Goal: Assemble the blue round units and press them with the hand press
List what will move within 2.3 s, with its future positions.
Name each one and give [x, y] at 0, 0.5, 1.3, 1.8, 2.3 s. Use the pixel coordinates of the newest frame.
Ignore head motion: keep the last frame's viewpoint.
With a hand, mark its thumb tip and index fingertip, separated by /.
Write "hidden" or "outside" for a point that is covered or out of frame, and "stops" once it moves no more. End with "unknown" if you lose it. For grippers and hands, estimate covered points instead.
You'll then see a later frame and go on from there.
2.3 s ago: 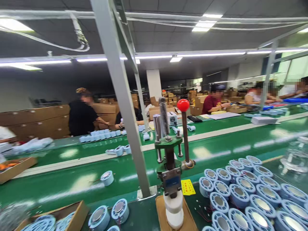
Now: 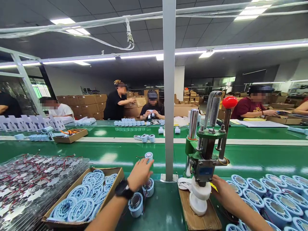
blue round unit with wires: [149, 157] [157, 169] [137, 181] stops
blue round unit with wires: hidden hidden [165, 219] outside outside
blue slotted plastic ring: hidden hidden hidden [142, 200] outside
left hand: [150, 173]/[154, 162] [161, 166]/[158, 162] [123, 179]/[120, 178] [140, 191]/[140, 186] outside/[176, 215]

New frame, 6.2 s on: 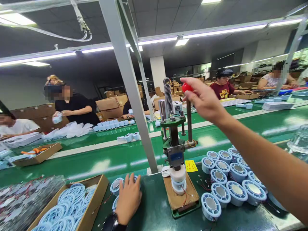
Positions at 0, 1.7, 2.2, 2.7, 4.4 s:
blue round unit with wires: [135, 181] [162, 194] [162, 194] [162, 194] [173, 228]
blue round unit with wires: [180, 185] hidden [290, 163] hidden hidden
blue slotted plastic ring: hidden hidden hidden [144, 230] [173, 226]

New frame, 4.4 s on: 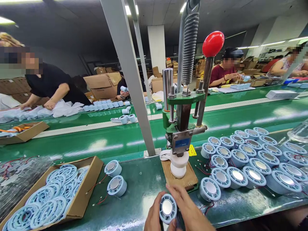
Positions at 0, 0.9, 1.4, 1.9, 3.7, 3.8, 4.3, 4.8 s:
press lever with red knob: [208, 71] [200, 80] [214, 87] [238, 99] [206, 73] stops
blue round unit with wires: [167, 208] [177, 167] [178, 170] [178, 170] hidden hidden hidden hidden
blue round unit with wires: [117, 186] [117, 186] [117, 186] [152, 183] [156, 184] [156, 184] [161, 207] [162, 205]
blue slotted plastic ring: hidden hidden hidden hidden [138, 208] [139, 208] [140, 205] [162, 205]
left hand: [168, 215]/[162, 191] [184, 167]/[179, 154] [146, 175]/[144, 162] [153, 185]/[148, 168] [125, 209]/[139, 199] [130, 206]/[140, 194] [142, 211]/[138, 191] [162, 215]/[159, 188]
right hand: [181, 216]/[167, 187] [205, 31]/[191, 30] unknown

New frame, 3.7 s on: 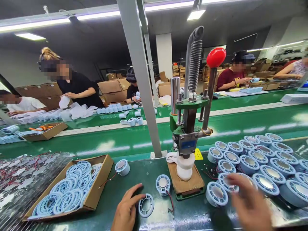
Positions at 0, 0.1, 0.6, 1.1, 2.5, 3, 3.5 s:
press lever with red knob: [212, 81] [212, 81] [212, 81] [212, 81] hidden [192, 85] [203, 88]
blue round unit with wires: [122, 167] [122, 167] [122, 167] [122, 167] hidden hidden [163, 178]
blue round unit with wires: [163, 184] [163, 184] [167, 206] [168, 205] hidden hidden [182, 168]
blue slotted plastic ring: [146, 205] [146, 205] [147, 203] [169, 204] hidden hidden hidden
left hand: [134, 204]/[147, 197] [138, 202]/[148, 192] [149, 209]/[145, 190] [168, 214]/[166, 187] unknown
right hand: [231, 191]/[230, 174] [185, 203]/[174, 185] [171, 215]/[166, 195] [173, 213]/[172, 191] unknown

